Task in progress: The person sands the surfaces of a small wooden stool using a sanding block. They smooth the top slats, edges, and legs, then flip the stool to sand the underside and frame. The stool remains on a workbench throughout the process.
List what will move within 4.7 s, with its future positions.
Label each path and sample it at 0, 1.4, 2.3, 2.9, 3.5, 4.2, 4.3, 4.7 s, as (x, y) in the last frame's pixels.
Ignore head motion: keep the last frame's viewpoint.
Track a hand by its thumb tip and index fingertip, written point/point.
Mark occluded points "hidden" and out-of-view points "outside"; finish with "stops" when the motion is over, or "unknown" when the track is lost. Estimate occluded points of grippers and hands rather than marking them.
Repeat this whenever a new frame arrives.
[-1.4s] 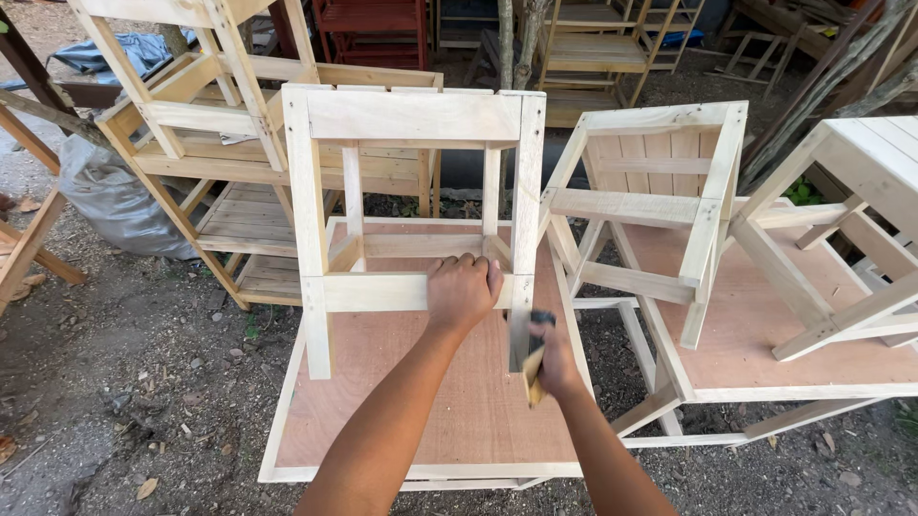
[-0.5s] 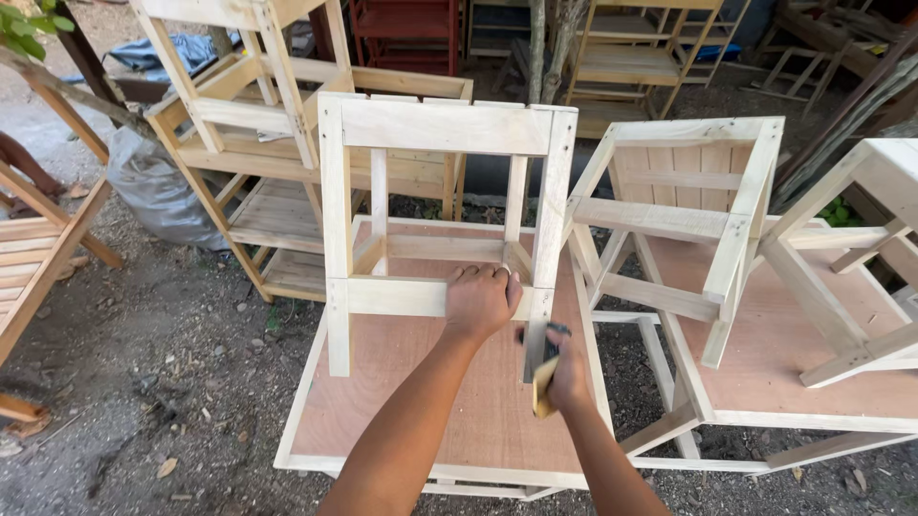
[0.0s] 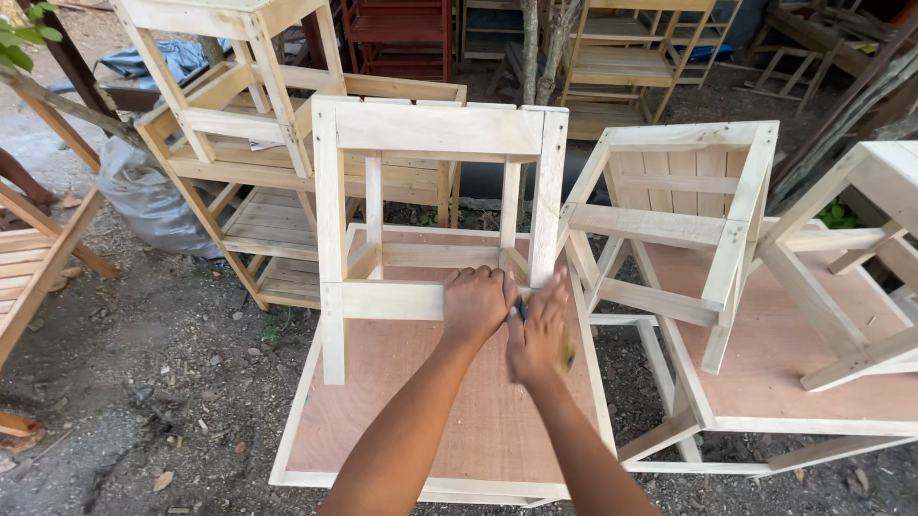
small pale wooden stool: (435, 226) (430, 195) (437, 209) (434, 199) (432, 207) stops
folded yellow and black sandpaper: (545, 327) (574, 320) (549, 270) (545, 266) (544, 245) (548, 306) (549, 276) (551, 301)
left hand: (511, 271)/(499, 285) (478, 232)/(449, 255) (483, 253)/(453, 267) (483, 240)/(452, 257) (483, 250)/(452, 267) (485, 257)/(455, 273) (486, 259)/(456, 273) (475, 260)/(441, 278)
right hand: (509, 308)/(554, 277) (627, 302)/(614, 286) (533, 292)/(536, 255) (531, 287)/(529, 255) (527, 282)/(535, 244) (534, 311)/(562, 274) (531, 286)/(557, 254) (542, 308)/(543, 272)

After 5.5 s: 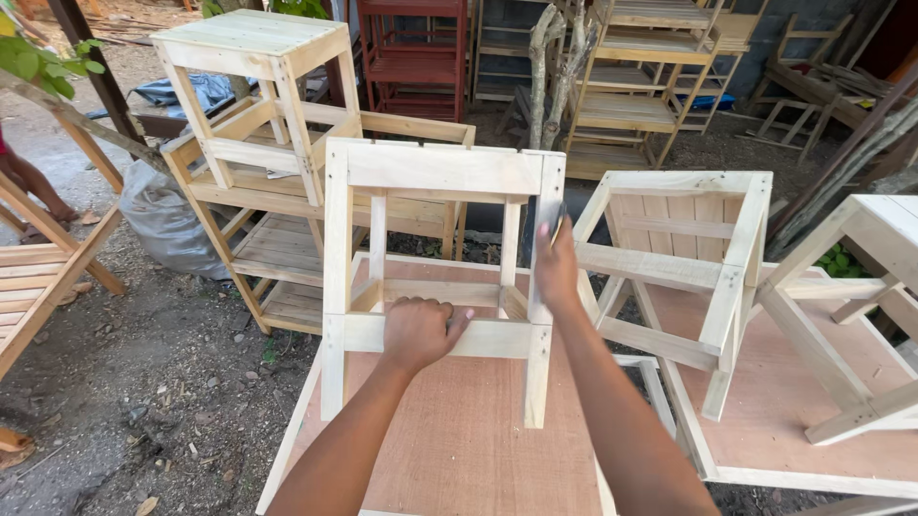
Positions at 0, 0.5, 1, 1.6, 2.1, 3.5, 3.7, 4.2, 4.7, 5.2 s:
folded yellow and black sandpaper: (556, 229) (539, 253) (543, 263) (535, 279) (534, 278) (533, 282) (533, 245) (532, 247) (535, 259) (536, 293)
left hand: (470, 312)/(441, 328) (470, 317)/(443, 334) (471, 333)/(444, 347) (469, 313)/(445, 321) (521, 189)/(510, 134) (519, 196)/(519, 148) (520, 195)/(520, 145) (518, 198)/(518, 150) stops
right hand: (543, 212)/(555, 202) (544, 222)/(539, 222) (543, 249)/(544, 247) (529, 265)/(545, 247) (527, 270)/(552, 252) (546, 250)/(551, 233) (550, 239)/(546, 222) (556, 243)/(549, 219) (557, 253)/(562, 230) (552, 278)/(558, 253)

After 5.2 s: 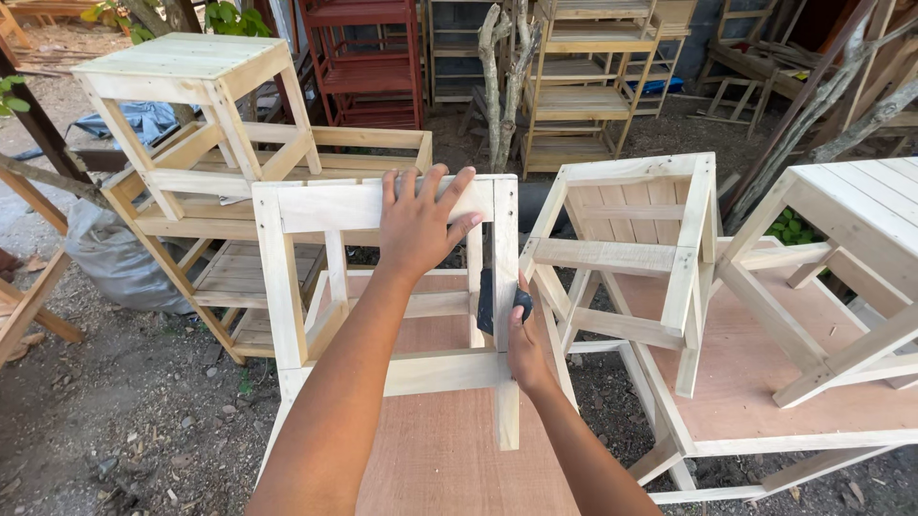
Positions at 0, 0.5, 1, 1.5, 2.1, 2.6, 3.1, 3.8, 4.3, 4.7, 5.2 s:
folded yellow and black sandpaper: (502, 302) (503, 304) (509, 318) (511, 266) (515, 187) (507, 205) (516, 227) (528, 282) (523, 226) (536, 195) (532, 186)
left hand: (479, 216)/(469, 169) (483, 223)/(471, 176) (486, 226)/(474, 182) (483, 219)/(476, 184) (484, 215)/(475, 182) (478, 210)/(472, 178) (478, 203)/(470, 169) stops
right hand: (516, 288)/(521, 259) (501, 312)/(534, 275) (492, 332)/(520, 291) (498, 268)/(523, 221) (505, 204)/(527, 163) (493, 223)/(521, 180) (486, 274)/(507, 231) (492, 298)/(503, 253) (490, 264)/(502, 224) (492, 221)/(501, 180) (490, 206)/(495, 166)

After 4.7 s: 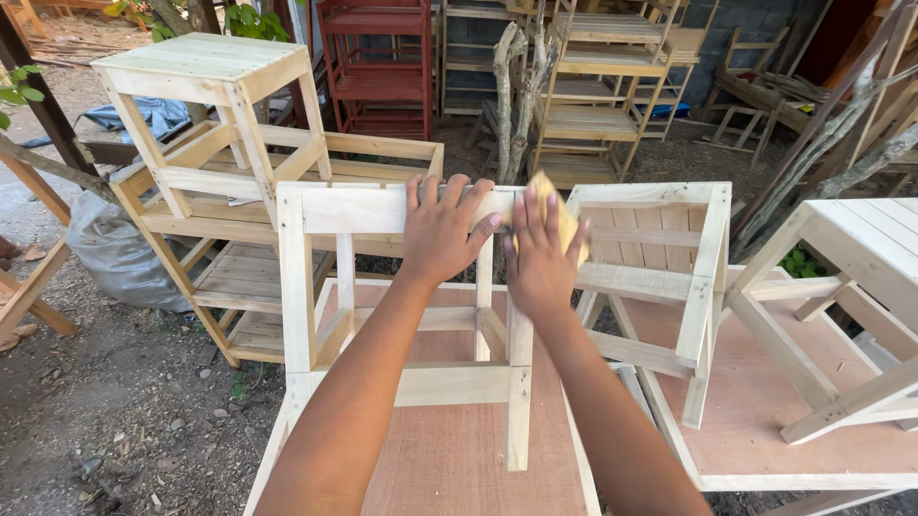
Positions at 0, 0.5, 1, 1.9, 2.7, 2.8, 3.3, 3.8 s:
folded yellow and black sandpaper: (554, 218) (551, 209) (552, 209) (547, 212) (546, 212) (547, 240) (546, 250) (536, 234)
left hand: (498, 217)/(487, 183) (498, 221)/(491, 190) (496, 221)/(491, 191) (496, 225)/(490, 197) (495, 224)/(494, 195) (497, 226)/(493, 195) (482, 211)/(478, 168) (481, 202)/(481, 167)
right hand: (507, 243)/(519, 201) (506, 227)/(513, 187) (500, 231)/(512, 189) (501, 244)/(508, 198) (500, 251)/(511, 207) (502, 257)/(510, 212) (493, 262)/(501, 220) (484, 251)/(489, 209)

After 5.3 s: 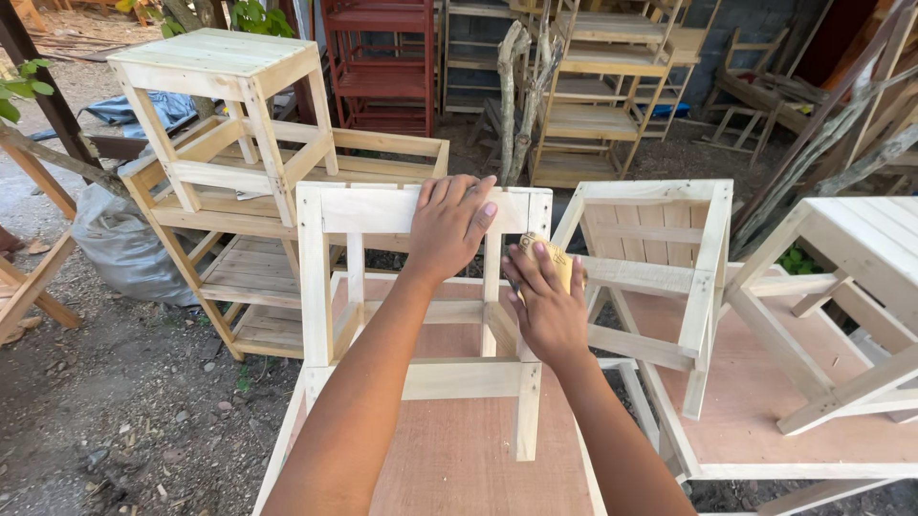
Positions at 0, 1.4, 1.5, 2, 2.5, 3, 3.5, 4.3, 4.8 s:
folded yellow and black sandpaper: (545, 268) (552, 303) (525, 306) (527, 322) (532, 321) (538, 260) (544, 268) (537, 271) (542, 231)
left hand: (495, 209)/(493, 181) (504, 205)/(492, 175) (503, 204)/(492, 174) (502, 204)/(491, 174) (504, 218)/(490, 171) (514, 239)/(489, 183) (517, 236)/(482, 185) (520, 224)/(485, 175) (518, 225)/(482, 178)
right hand: (509, 305)/(503, 270) (507, 316)/(499, 291) (512, 329)/(502, 310) (517, 347)/(501, 328) (513, 352)/(500, 319) (523, 294)/(510, 263) (513, 306)/(513, 267) (521, 307)/(524, 270) (520, 266)/(524, 231)

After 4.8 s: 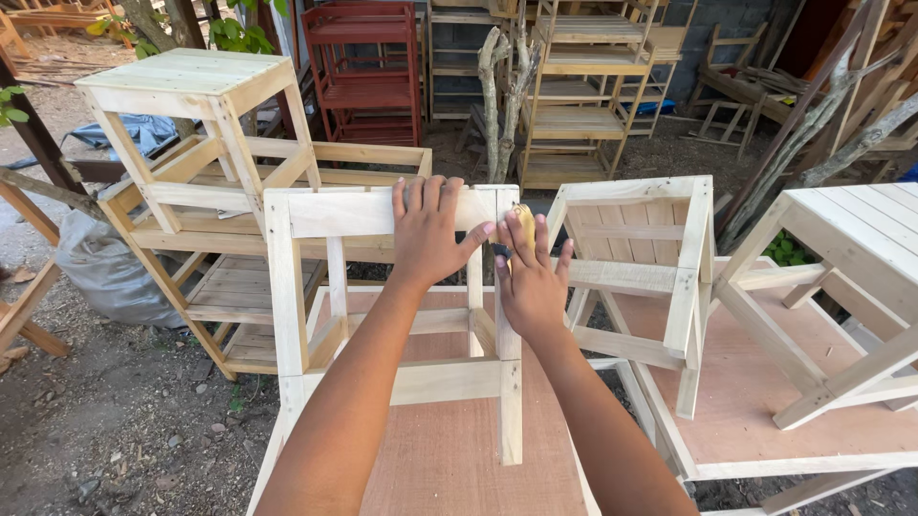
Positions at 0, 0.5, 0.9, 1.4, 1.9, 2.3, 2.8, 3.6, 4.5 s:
small pale wooden stool: (396, 305) (402, 311) (397, 307) (393, 300) (390, 299) (402, 269) stops
folded yellow and black sandpaper: (522, 229) (524, 214) (511, 351) (515, 421) (505, 335) (510, 364) (509, 366) (515, 351) (510, 325)
left hand: (496, 223)/(458, 179) (499, 220)/(463, 181) (492, 214)/(461, 180) (488, 195)/(458, 163) (493, 228)/(460, 168) (472, 320)/(449, 318) (469, 310)/(447, 315) (471, 309)/(448, 315) (454, 306)/(442, 316)
right hand: (502, 266)/(504, 230) (506, 243)/(509, 205) (499, 375)/(501, 336) (500, 442)/(502, 404) (495, 366)/(500, 322) (492, 396)/(494, 359) (490, 380)/(494, 343) (492, 375)/(505, 334) (481, 356)/(492, 314)

